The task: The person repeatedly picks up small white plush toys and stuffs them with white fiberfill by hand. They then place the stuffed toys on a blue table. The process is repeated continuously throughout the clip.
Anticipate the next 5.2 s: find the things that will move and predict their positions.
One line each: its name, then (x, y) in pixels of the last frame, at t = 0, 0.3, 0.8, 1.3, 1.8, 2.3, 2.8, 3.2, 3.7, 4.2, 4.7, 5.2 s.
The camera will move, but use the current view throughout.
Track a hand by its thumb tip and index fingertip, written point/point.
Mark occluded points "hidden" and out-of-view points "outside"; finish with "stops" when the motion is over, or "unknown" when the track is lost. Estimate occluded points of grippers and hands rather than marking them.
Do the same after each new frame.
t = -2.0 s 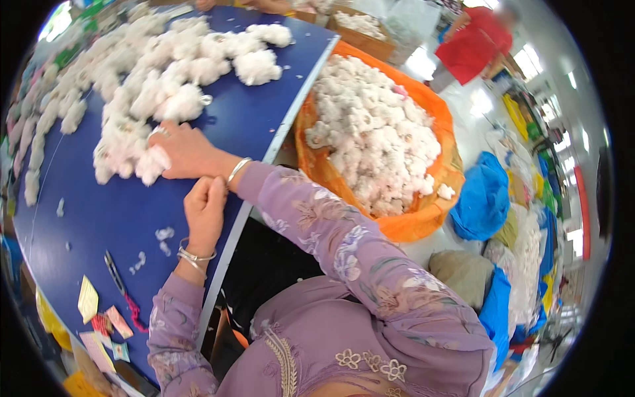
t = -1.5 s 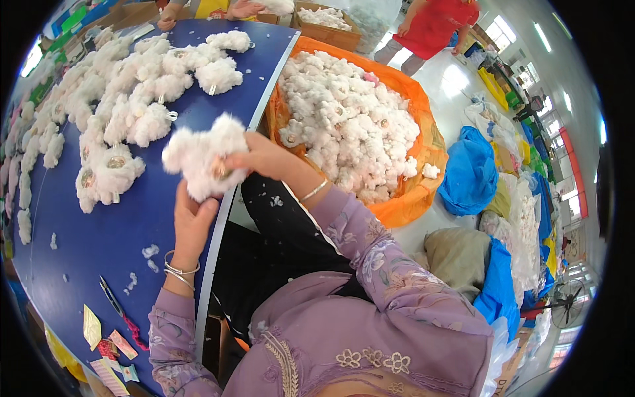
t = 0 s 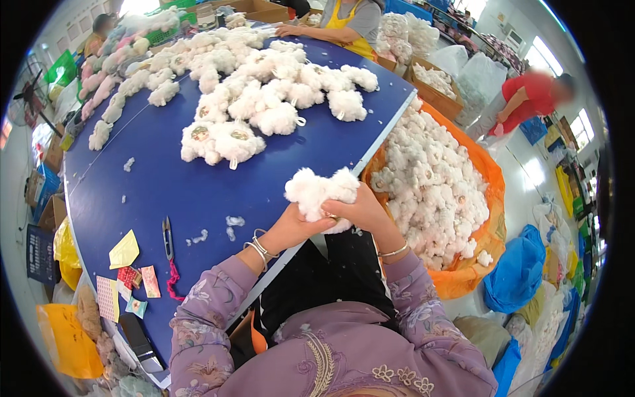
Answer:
white plush toy: (321, 197) (326, 199) (364, 167) hidden hidden hidden hidden hidden hidden hidden hidden hidden
white plush toy: (346, 104) (346, 104) (346, 104) (348, 103) (324, 145) (332, 193) (316, 186) (316, 187) (318, 194) (325, 194) (465, 137) hidden
left hand: (333, 224)/(334, 198) (334, 226)/(334, 199) (322, 203)/(314, 212) (325, 202)/(314, 215) (315, 190)/(308, 182) (331, 215)/(322, 199) (324, 211)/(324, 204) (324, 211)/(326, 203) (329, 219)/(328, 206) (330, 218)/(330, 207) (333, 213)/(326, 217) (326, 210)/(322, 214)
right hand: (325, 209)/(324, 189) (326, 209)/(328, 185) (381, 171)/(372, 161) (340, 104)/(354, 90) (323, 151)/(328, 133) (341, 165)/(333, 165) (312, 190)/(315, 170) (317, 189)/(316, 168) (317, 195)/(315, 174) (327, 196)/(323, 178) (344, 120)/(338, 116) (281, 137)/(281, 111)

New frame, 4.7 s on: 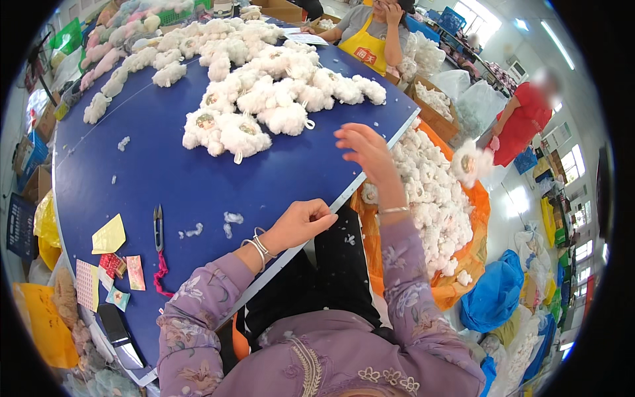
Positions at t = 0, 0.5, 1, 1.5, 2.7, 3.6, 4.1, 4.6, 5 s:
white plush toy: (287, 118) (280, 122) (336, 187) (333, 177) (326, 202) hidden hidden hidden hidden
white plush toy: (243, 135) (243, 135) (243, 135) (243, 135) (243, 135) (237, 135) (303, 140) (325, 190) (322, 192)
left hand: (334, 219)/(326, 223) (327, 216)/(322, 219) (331, 214)/(326, 193) (328, 211)/(332, 202) (320, 219)/(322, 213) (332, 225)/(333, 224) (320, 197)/(318, 188) (322, 206)/(315, 170) (325, 211)/(333, 204)
right hand: (357, 129)/(349, 124) (286, 136)/(290, 111) (346, 176)/(337, 170) (331, 182)/(338, 155) (324, 199)/(323, 186) (239, 158)/(236, 124) (314, 129)/(308, 121) (340, 168)/(324, 173) (328, 194)/(328, 171)

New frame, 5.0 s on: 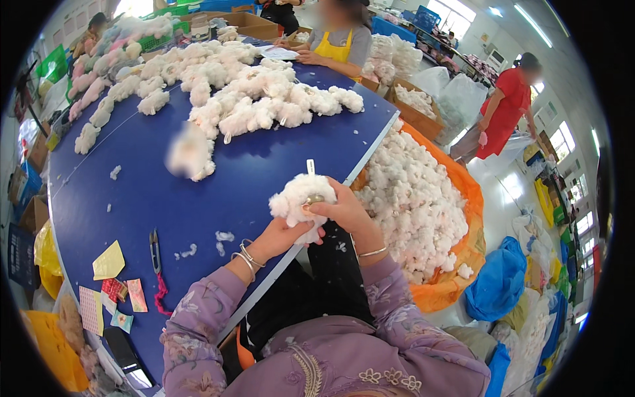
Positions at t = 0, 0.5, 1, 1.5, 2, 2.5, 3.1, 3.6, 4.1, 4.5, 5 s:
white plush toy: (303, 204) (297, 206) (292, 207) (290, 208) (294, 212) (297, 220) (296, 216) (295, 223) (297, 218) (326, 204) hidden
left hand: (309, 222)/(316, 215) (300, 224)/(304, 213) (296, 220)/(297, 205) (293, 219)/(294, 201) (301, 225)/(303, 207) (307, 231)/(309, 215) (304, 225)/(305, 209) (305, 233)/(306, 215) (303, 228)/(302, 210) (279, 207)/(279, 189) (204, 175)/(187, 156)
right hand: (309, 205)/(307, 184) (296, 214)/(301, 194) (296, 210)/(297, 196) (297, 213)/(298, 188) (301, 222)/(301, 199) (304, 222)/(300, 212) (304, 218)/(299, 204) (304, 223)/(298, 212) (304, 222)/(300, 212) (340, 196)/(330, 188) (288, 205)/(288, 203)

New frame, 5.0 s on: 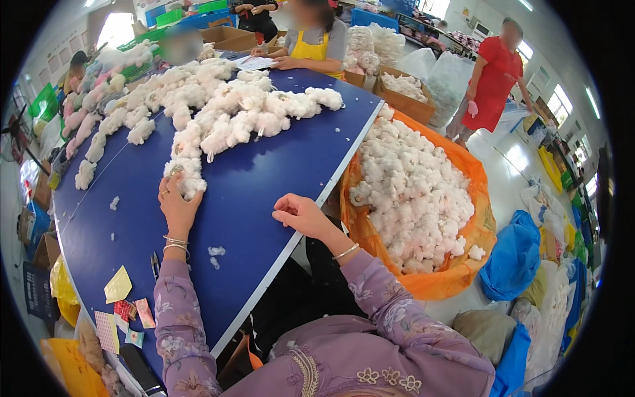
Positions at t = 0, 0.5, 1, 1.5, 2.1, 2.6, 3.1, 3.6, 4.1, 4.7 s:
white plush toy: (185, 179) (218, 181) (280, 207) (282, 206) (279, 209) (278, 203) (279, 205) (288, 204) (291, 211) hidden
left hand: (198, 192)/(179, 176) (221, 194)/(204, 169) (275, 225)/(265, 194) (283, 225)/(274, 206) (281, 229)/(272, 211) (277, 222)/(275, 206) (279, 222)/(278, 211) (288, 218)/(275, 210) (290, 223)/(283, 211) (278, 207)/(274, 220)
right hand: (277, 212)/(278, 210) (273, 211)/(275, 209) (272, 205)/(275, 187) (281, 207)/(278, 188) (276, 210)/(270, 200) (281, 212)/(276, 185) (281, 213)/(275, 191) (292, 211)/(287, 196) (295, 216)/(288, 199) (279, 138)/(282, 127)

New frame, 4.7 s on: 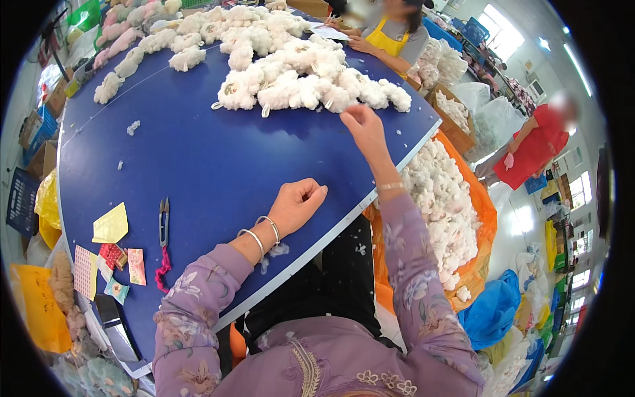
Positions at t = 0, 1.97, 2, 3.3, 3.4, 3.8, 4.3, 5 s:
white plush toy: (337, 97) (297, 177) (294, 176) (308, 191) (309, 191) (313, 192) (319, 192) (319, 194)
left hand: (322, 190)/(313, 203) (302, 194)/(302, 187) (300, 194)/(300, 186) (318, 215)/(319, 199) (318, 215)/(320, 200) (318, 216)/(319, 204) (316, 205)/(315, 204) (309, 200)/(314, 196)
right hand: (343, 118)/(348, 108) (307, 203)/(322, 171) (305, 202)/(321, 170) (312, 200)/(324, 172) (313, 197)/(325, 174) (315, 195)/(327, 181) (324, 188)/(324, 181) (327, 201)/(323, 193)

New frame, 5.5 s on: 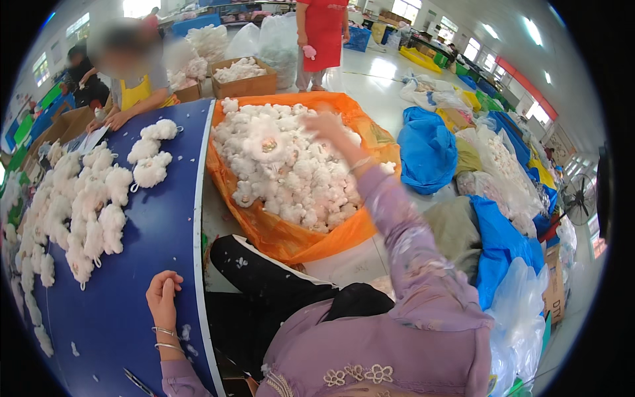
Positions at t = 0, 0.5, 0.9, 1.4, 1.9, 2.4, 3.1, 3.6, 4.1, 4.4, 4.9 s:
white plush toy: (151, 171) (151, 171) (151, 171) (144, 181) (145, 251) (155, 268) (159, 267) (161, 263) (169, 264) (170, 217) hidden
left hand: (170, 278)/(174, 274) (174, 274)/(180, 276) (182, 261)/(181, 278) (177, 260)/(180, 274) (184, 263)/(148, 245) (184, 273)/(188, 260) (195, 272)/(195, 265) (184, 265)/(185, 256) (186, 266)/(184, 257) (178, 262)/(176, 254) (187, 264)/(191, 264)
right hand: (306, 111)/(311, 106) (402, 60)/(413, 55) (263, 121)/(264, 113) (153, 191)/(150, 169) (152, 230)/(147, 232) (172, 257)/(163, 229) (170, 271)/(162, 253) (172, 262)/(165, 240) (180, 261)/(173, 244) (191, 198)/(185, 190) (164, 132)/(172, 122)

